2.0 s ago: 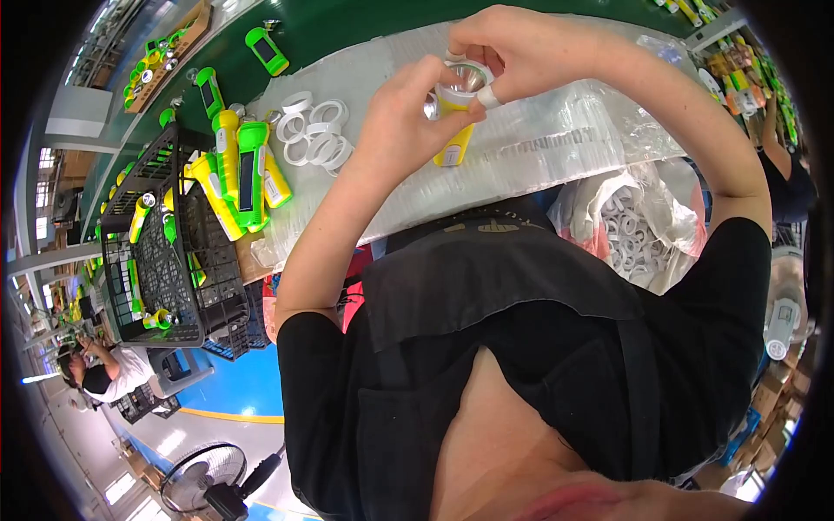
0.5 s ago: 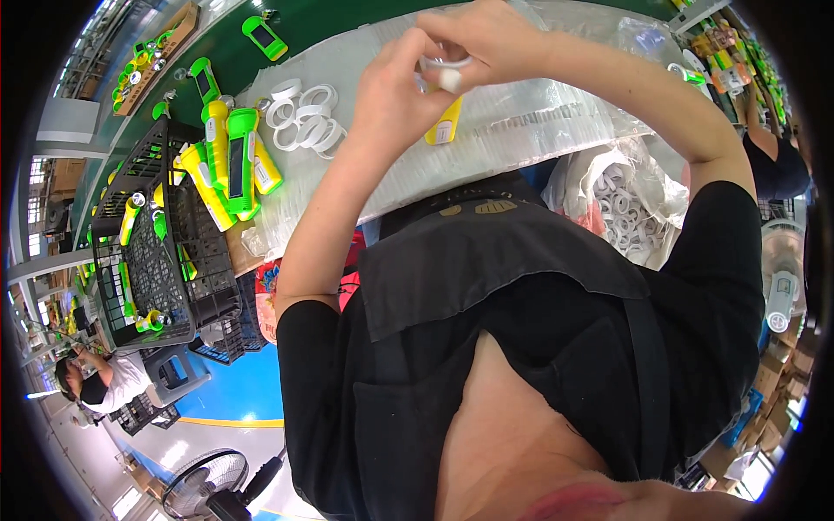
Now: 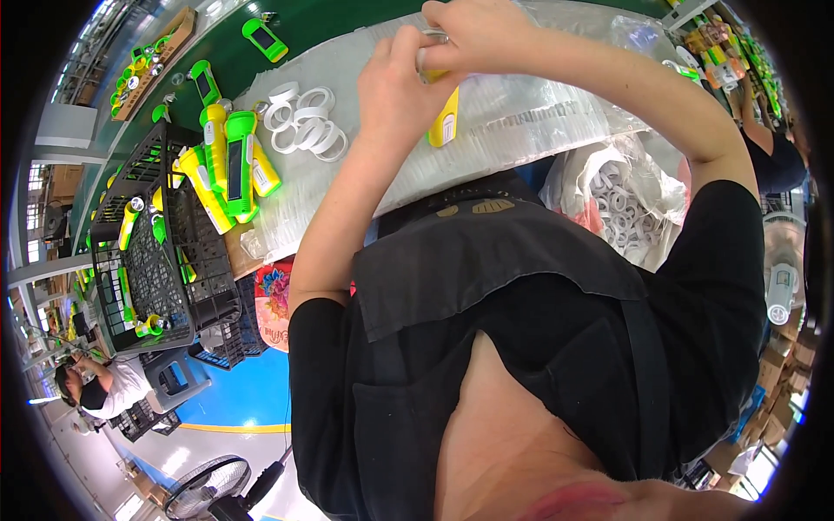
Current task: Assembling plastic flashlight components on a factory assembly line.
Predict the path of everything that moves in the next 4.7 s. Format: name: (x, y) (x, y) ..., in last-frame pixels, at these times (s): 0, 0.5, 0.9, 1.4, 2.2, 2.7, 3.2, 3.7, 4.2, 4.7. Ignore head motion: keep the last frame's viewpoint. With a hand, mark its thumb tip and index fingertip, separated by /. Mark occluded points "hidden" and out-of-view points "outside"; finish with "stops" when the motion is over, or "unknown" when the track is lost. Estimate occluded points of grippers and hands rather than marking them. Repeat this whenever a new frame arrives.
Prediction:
yellow and green flashlight: (443, 107) (443, 102) (434, 101) (428, 131) outside stops
yellow and green flashlight: (684, 72) (684, 72) (684, 72) (684, 72) (676, 68) (694, 54) (523, 29) (437, 70) (415, 121) (430, 83)
white plastic ring: (437, 47) (443, 51) (428, 46) (391, 69) outside stops
white plastic ring: (670, 68) (670, 68) (670, 68) (670, 68) (661, 68) (710, 44) outside (421, 11) (394, 82) (414, 43)
left hand: (466, 72)/(435, 52) (466, 76)/(431, 51) (445, 74)/(412, 50) (400, 45)/(398, 35) outside (572, 9)/outside (492, 94)/(475, 66) (395, 98)/(347, 51) (443, 107)/(435, 68) (429, 95)/(382, 30)
right hand: (419, 57)/(452, 27) (450, 94)/(452, 42) (426, 64)/(437, 31) (441, 176)/(422, 166) (666, 81)/(669, 61) (680, 54)/(682, 36) (473, 47)/(474, 17) (449, 56)/(396, 76) (409, 167)/(393, 135) (397, 122)/(394, 109)

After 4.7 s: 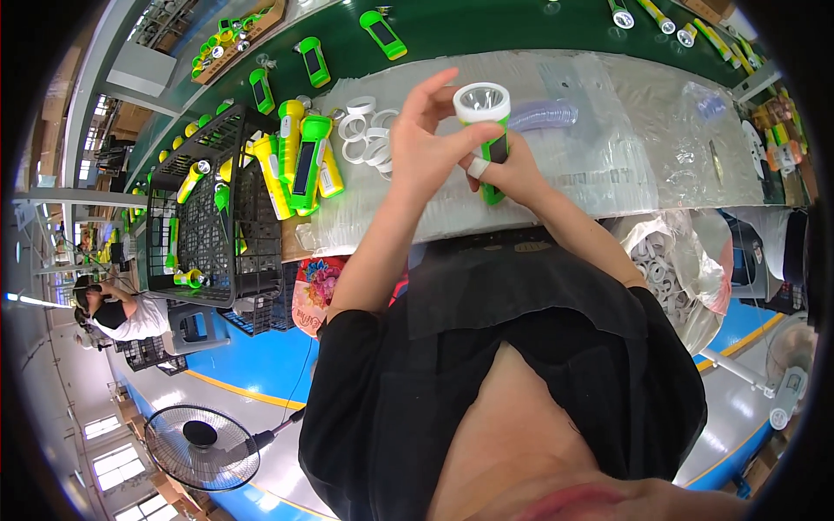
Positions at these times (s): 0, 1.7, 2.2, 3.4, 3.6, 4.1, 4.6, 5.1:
yellow and green flashlight: (489, 143) (498, 133) (488, 138) (492, 133) (494, 139) (500, 149) (504, 151) (497, 151)
white plastic ring: hidden hidden hidden (436, 125) (472, 110) (492, 118) (519, 113) (517, 116)
right hand: (459, 160)/(460, 145) (492, 162)/(491, 112) (497, 148)/(490, 105) (479, 142)/(483, 96) (474, 145)/(479, 97) (502, 137)/(499, 92) (539, 129)/(527, 102) (536, 131)/(528, 107)

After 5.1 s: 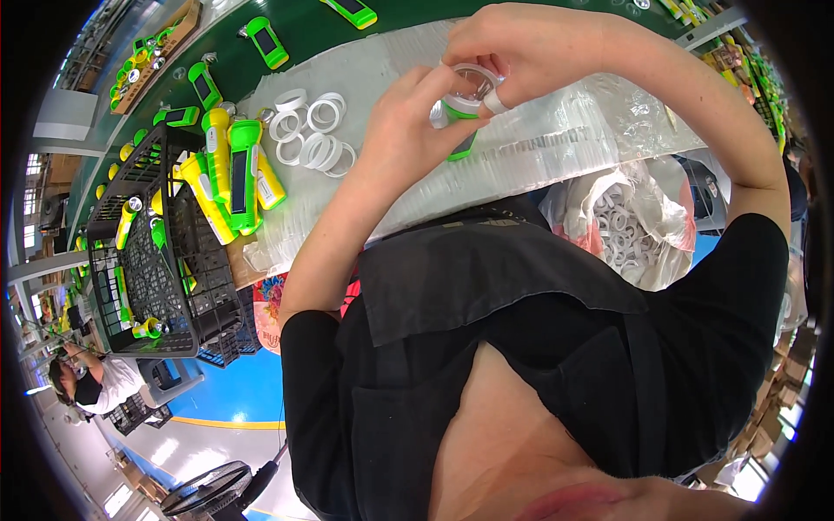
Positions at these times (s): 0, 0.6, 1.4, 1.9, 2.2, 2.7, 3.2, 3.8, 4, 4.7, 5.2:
yellow and green flashlight: (460, 128) (470, 143) (469, 140) (465, 138) (466, 138) outside outside outside stops
yellow and green flashlight: (352, 9) (352, 9) (352, 9) (352, 9) (352, 9) (352, 9) (352, 9) outside (487, 77) (472, 189) (496, 164)
white plastic ring: (470, 86) (482, 90) (481, 86) (472, 85) (461, 101) outside outside outside stops
left hand: (478, 117)/(466, 88) (488, 106)/(479, 78) (497, 99)/(485, 70) (479, 97)/(463, 67) (481, 101)/(457, 70) (480, 23)/outside outside (472, 56)/(465, 39) (451, 74)/(447, 50) (466, 163)/(468, 112) (422, 125)/(404, 89)
right hand: (499, 100)/(485, 74) (473, 88)/(502, 55) (477, 83)/(513, 40) (465, 90)/(472, 50) (418, 157)/(430, 116) (435, 65)/(414, 30) outside outside/(437, 5) (460, 59)/(439, 56) (438, 155)/(415, 141) (478, 122)/(454, 115)

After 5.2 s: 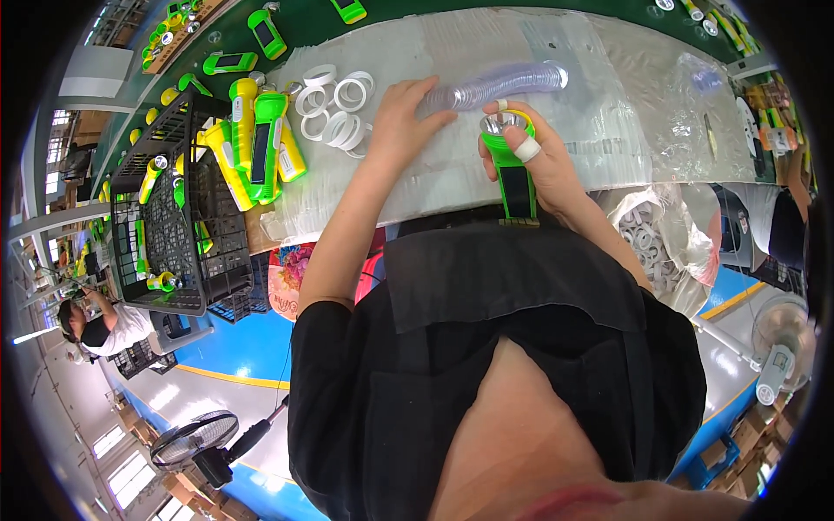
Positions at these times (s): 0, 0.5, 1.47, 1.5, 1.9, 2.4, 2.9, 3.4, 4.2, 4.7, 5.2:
yellow and green flashlight: (513, 172) (492, 182) (479, 115) (481, 115) (497, 111) (504, 114) (507, 106) (519, 39) outside outside hidden
yellow and green flashlight: (348, 8) (348, 8) (348, 8) (348, 8) (348, 8) (348, 8) (348, 8) (348, 8) outside (456, 85) (513, 173)
white plastic ring: hidden hidden (449, 61) (451, 62) (500, 66) (518, 70) (528, 59) (548, 15) outside outside hidden
left hand: (452, 114)/(437, 75) (457, 144)/(480, 114) (461, 97)/(453, 65) (464, 100)/(455, 66) (503, 108)/(496, 65) (531, 105)/(518, 67) (536, 97)/(528, 61) (495, 68)/(502, 16) outside (443, 38)/(455, 30) (455, 108)/(439, 66)
right hand: (505, 122)/(483, 110) (464, 141)/(445, 131) (460, 84)/(448, 55) (462, 82)/(453, 48) (524, 79)/(519, 40) (536, 96)/(538, 58) (522, 86)/(528, 51) outside outside (438, 57)/(427, 48) (515, 121)/(486, 112)

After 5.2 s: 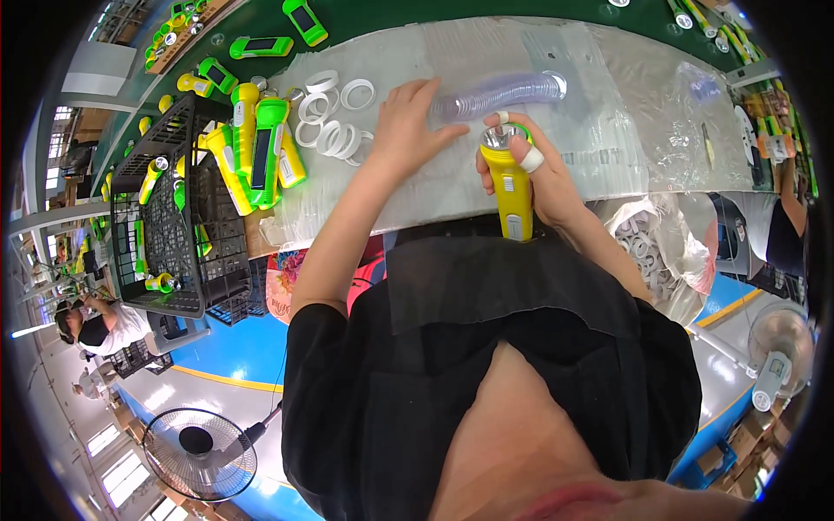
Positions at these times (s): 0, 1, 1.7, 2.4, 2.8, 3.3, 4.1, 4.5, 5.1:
yellow and green flashlight: (509, 182) (487, 173) (496, 115) (521, 123) (524, 121) (523, 127) (529, 130) (526, 129) (543, 135)
white plastic ring: hidden hidden (481, 64) (534, 82) (537, 84) (537, 83) (546, 84) (543, 75) (613, 100)
left hand: (454, 116)/(439, 74) (463, 128)/(482, 99) (486, 97)/(484, 69) (546, 117)/(532, 76) (550, 119)/(537, 81) (549, 118)/(537, 82) (556, 114)/(543, 77) (551, 110)/(538, 75) (534, 180)/(562, 81)
right hand: (513, 130)/(484, 121) (480, 119)/(455, 105) (486, 77)/(473, 52) (555, 98)/(538, 67) (565, 100)/(538, 67) (539, 103)/(550, 63) (542, 88)/(571, 62) (541, 87)/(579, 69) (610, 114)/(597, 51)

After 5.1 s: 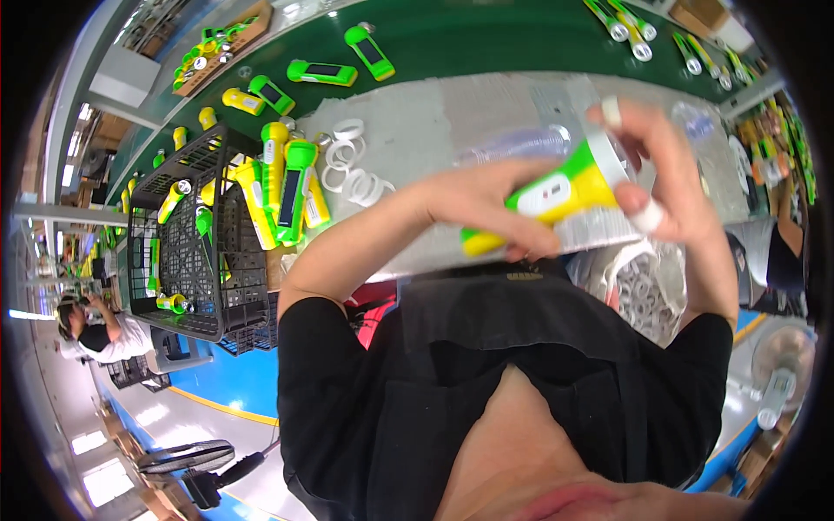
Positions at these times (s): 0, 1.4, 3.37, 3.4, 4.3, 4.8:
yellow and green flashlight: (369, 52) (500, 206) (510, 176) (516, 170) (525, 179) (545, 188)
white plastic ring: hidden hidden hidden hidden (503, 136) (550, 149)
left hand: (541, 233)/(567, 141) (450, 87)/(518, 110) (457, 131)/(453, 96) (430, 119)/(421, 86) (507, 176)/(508, 138) (553, 180)/(551, 144)
right hand: (606, 174)/(597, 117) (495, 171)/(462, 168) (515, 142)/(493, 122) (514, 141)/(495, 121) (514, 153)/(500, 117) (570, 162)/(560, 136)

